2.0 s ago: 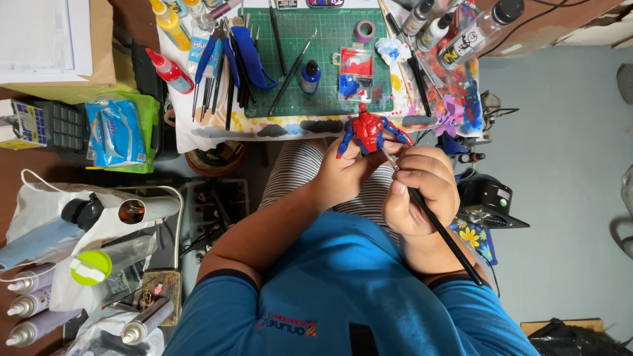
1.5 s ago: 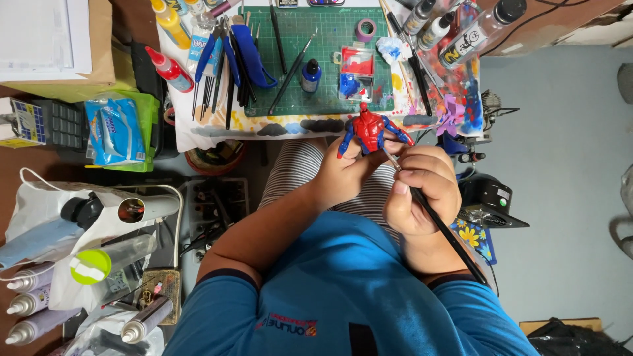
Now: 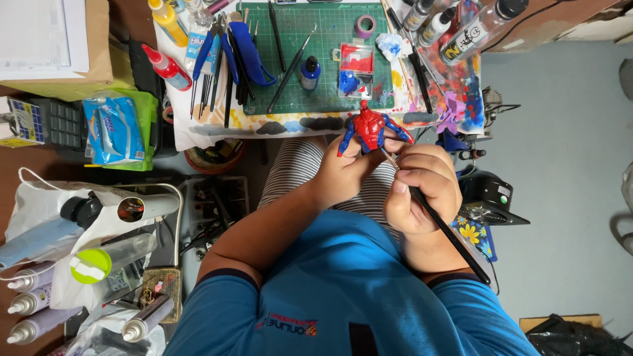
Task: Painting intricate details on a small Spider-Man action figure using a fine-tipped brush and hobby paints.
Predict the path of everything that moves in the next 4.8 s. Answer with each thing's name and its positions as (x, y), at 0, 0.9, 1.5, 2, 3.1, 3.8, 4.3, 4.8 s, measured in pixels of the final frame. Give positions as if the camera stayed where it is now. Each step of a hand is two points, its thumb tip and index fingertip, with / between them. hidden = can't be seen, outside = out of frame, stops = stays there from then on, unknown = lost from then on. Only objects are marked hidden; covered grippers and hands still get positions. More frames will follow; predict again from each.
red and blue Spider-Man action figure: (370, 132) (371, 132) (372, 131) (376, 119) stops
long black fine-tipped paintbrush: (434, 216) (440, 217) (439, 213) (445, 197) (442, 200) (444, 202) stops
right hand: (397, 179)/(402, 175) (402, 180)/(407, 177) (406, 177)/(409, 172) (410, 164)/(415, 160) (405, 165)/(411, 162) (405, 163)/(410, 163) (408, 163)/(412, 164) (410, 162)/(414, 163)

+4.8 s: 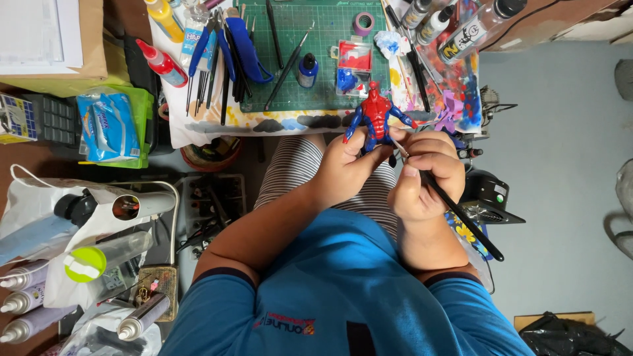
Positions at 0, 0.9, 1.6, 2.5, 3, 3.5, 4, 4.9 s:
red and blue Spider-Man action figure: (377, 119) (376, 117) (377, 117) (324, 110) (312, 123) (314, 122) (353, 149) (365, 161)
long black fine-tipped paintbrush: (446, 199) (444, 196) (444, 196) (455, 114) (391, 66) (412, 70) (488, 137) (480, 162)
left hand: (396, 145)/(397, 134) (398, 141)/(400, 131) (399, 142)/(399, 131) (342, 137)/(349, 125) (327, 150)/(337, 141) (327, 149)/(337, 141) (357, 178)/(370, 174) (368, 191)/(379, 189)
right hand: (409, 161)/(412, 161) (406, 158)/(412, 157) (405, 157)/(407, 156) (429, 95)/(428, 91) (364, 69)/(365, 70) (385, 70)/(382, 67) (433, 151)/(428, 142) (418, 166)/(420, 156)

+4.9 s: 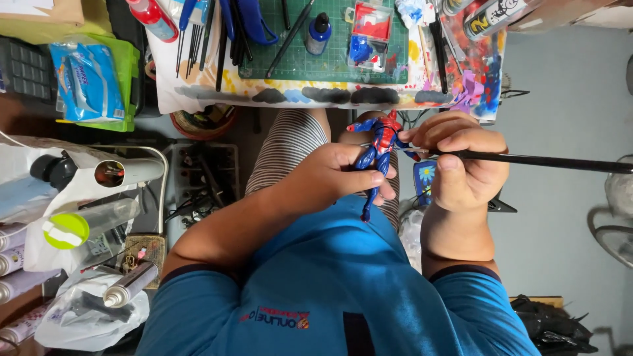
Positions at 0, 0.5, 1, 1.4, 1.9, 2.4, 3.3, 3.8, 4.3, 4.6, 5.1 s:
long black fine-tipped paintbrush: (519, 159) (513, 164) (513, 174) (511, 173) stops
right hand: (445, 158)/(447, 146) (441, 157)/(439, 149) (441, 163)/(438, 155) stops

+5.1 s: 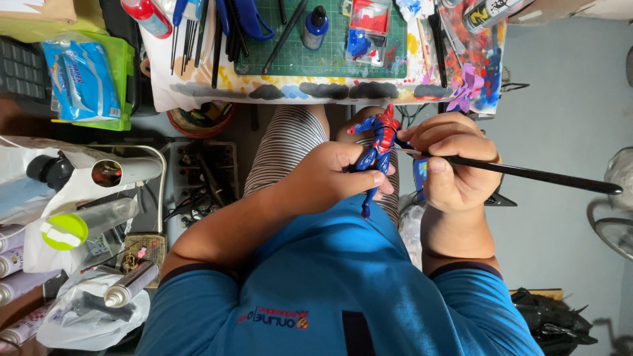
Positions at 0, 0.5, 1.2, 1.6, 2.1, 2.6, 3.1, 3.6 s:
red and blue Spider-Man action figure: (382, 144) (382, 145) (382, 145) (381, 146) (384, 139) (385, 115) (399, 106) (401, 84)
long black fine-tipped paintbrush: (507, 169) (511, 169) (511, 167) (512, 166) (528, 165) (533, 216) (483, 224) (434, 210)
left hand: (385, 176)/(389, 178) (385, 179)/(389, 180) (384, 178)/(389, 180) (385, 177)/(387, 181) (383, 170)/(376, 173) (391, 150)/(404, 145) (417, 139)/(429, 120) (427, 123)/(438, 104)
right hand: (433, 158)/(432, 151) (436, 157)/(435, 150) (438, 156)/(435, 148) (442, 154)/(438, 147) (468, 158)/(461, 149) (503, 202)/(513, 190) (447, 202)/(456, 195) (407, 175)/(418, 173)

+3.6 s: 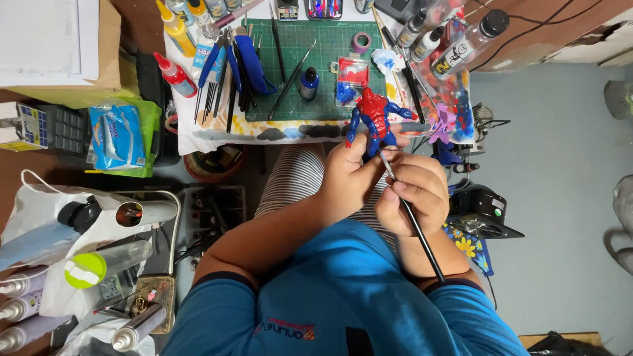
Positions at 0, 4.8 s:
right hand: (385, 188)/(395, 187) (387, 173)/(393, 175)

